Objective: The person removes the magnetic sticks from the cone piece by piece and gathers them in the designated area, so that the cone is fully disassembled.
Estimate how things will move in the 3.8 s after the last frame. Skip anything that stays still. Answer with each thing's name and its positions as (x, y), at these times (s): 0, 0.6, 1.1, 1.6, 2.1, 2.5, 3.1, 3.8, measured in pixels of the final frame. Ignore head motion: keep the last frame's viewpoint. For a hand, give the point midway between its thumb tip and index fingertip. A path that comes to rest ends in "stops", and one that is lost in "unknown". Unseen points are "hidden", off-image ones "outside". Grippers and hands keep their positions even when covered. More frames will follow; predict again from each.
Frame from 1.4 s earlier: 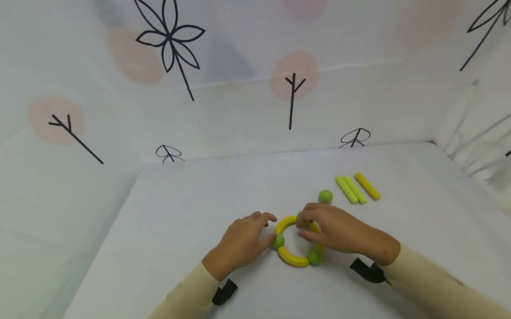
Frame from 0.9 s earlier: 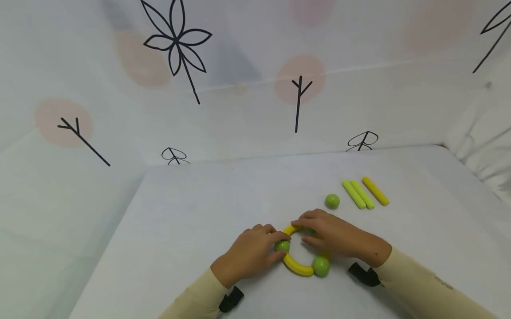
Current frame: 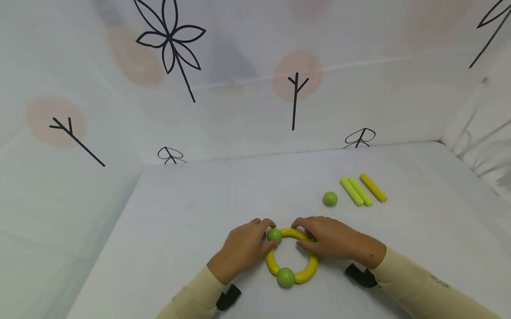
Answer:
green magnetic ball: (274, 236) (288, 240) (288, 241) (283, 238) (279, 232) stops
green magnetic ball: (286, 278) (276, 280) (276, 282) (274, 280) (272, 271) (268, 266) stops
green magnetic ball: (314, 255) (318, 274) (318, 275) (317, 275) (315, 271) (310, 272) stops
curved yellow magnetic stick: (271, 262) (272, 262) (272, 262) (268, 259) (266, 253) (265, 247) stops
curved yellow magnetic stick: (308, 272) (299, 291) (300, 292) (298, 291) (294, 284) (288, 282) stops
curved yellow magnetic stick: (295, 233) (310, 251) stops
left hand: (284, 237) (296, 244) (297, 244) (292, 242) (286, 233) (282, 234) stops
right hand: (301, 240) (307, 246) (307, 247) (311, 246) stops

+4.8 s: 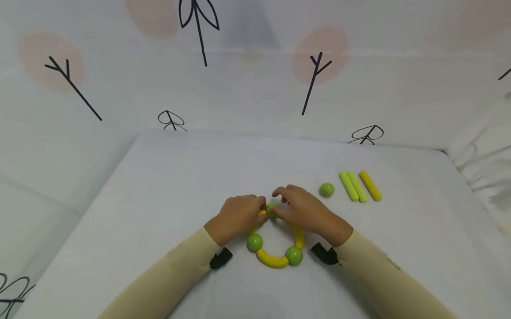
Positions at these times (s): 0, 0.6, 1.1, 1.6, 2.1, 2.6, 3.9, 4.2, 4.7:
green magnetic ball: (272, 211) (275, 212) (290, 186) (315, 175) (316, 177) (318, 181) stops
green magnetic ball: (255, 242) (255, 244) (254, 244) (255, 244) (255, 244) (255, 244) (254, 227) (254, 222) (255, 222)
green magnetic ball: (294, 255) (296, 257) (294, 260) (294, 260) (295, 258) (295, 258) (268, 270) (264, 264) (262, 264)
curved yellow magnetic stick: (258, 221) (260, 222) (259, 222) (260, 222) (261, 221) (260, 222) (269, 217) (270, 214) (280, 208)
curved yellow magnetic stick: (271, 261) (273, 262) (271, 264) (271, 264) (272, 263) (272, 263) (250, 254) (249, 247) (248, 246)
curved yellow magnetic stick: (299, 237) (301, 238) (298, 237) (299, 237) (300, 236) (300, 236) (289, 262) (287, 259) (285, 261)
left hand: (273, 216) (274, 219) (273, 221) (274, 222) (274, 221) (266, 226) stops
right hand: (281, 206) (278, 215) (294, 189) (320, 177) (322, 177) (299, 196) (280, 215) (277, 218) (288, 214)

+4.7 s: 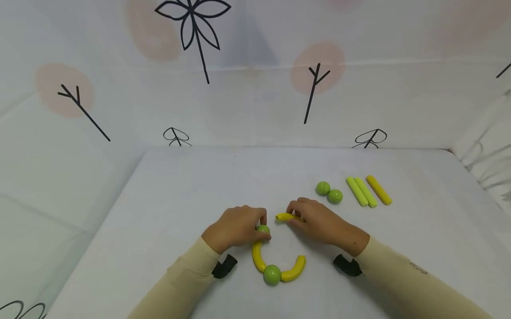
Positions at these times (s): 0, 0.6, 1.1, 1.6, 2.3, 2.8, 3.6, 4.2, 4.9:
green magnetic ball: (263, 232) (263, 233) (263, 233) (265, 230) (273, 227) (277, 227) (296, 194) (311, 190) (310, 196)
curved yellow magnetic stick: (287, 217) (332, 212) (333, 229) (334, 229) hidden hidden (333, 229) stops
curved yellow magnetic stick: (257, 257) (257, 257) (258, 257) (259, 253) (262, 248) stops
curved yellow magnetic stick: (295, 270) (296, 270) (296, 270) (295, 269) (294, 272) (294, 275) (285, 285) stops
left hand: (273, 235) (274, 236) (273, 235) (277, 232) (268, 244) stops
right hand: (296, 222) (340, 217) (339, 232) (338, 231) (287, 226) (285, 231) (302, 197) (317, 190) (317, 198)

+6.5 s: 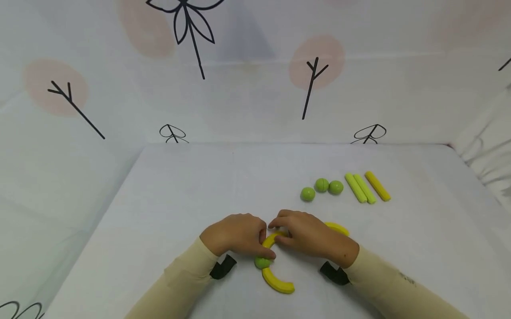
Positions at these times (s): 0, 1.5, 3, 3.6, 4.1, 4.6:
green magnetic ball: (263, 261) (264, 243) (266, 242) (267, 241) (268, 238) (275, 232)
curved yellow magnetic stick: (271, 239) (300, 206) (317, 211) stops
curved yellow magnetic stick: (276, 284) (267, 272) (270, 270) (271, 269) (273, 265) (273, 258)
left hand: (273, 255) (272, 250) (275, 247) (275, 246) (278, 244) (286, 234)
right hand: (281, 237) (314, 211) (328, 215) (327, 209) (317, 211) (303, 214)

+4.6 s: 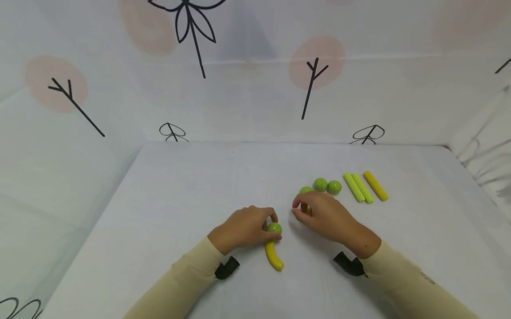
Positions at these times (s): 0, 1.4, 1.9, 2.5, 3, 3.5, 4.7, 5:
green magnetic ball: (274, 230) (281, 229) (281, 228) (281, 228) (297, 192) (300, 179) (299, 183) (298, 184)
left hand: (285, 233) (274, 245) stops
right hand: (301, 213) (287, 232) (287, 231) (287, 228) (303, 194) (307, 180) stops

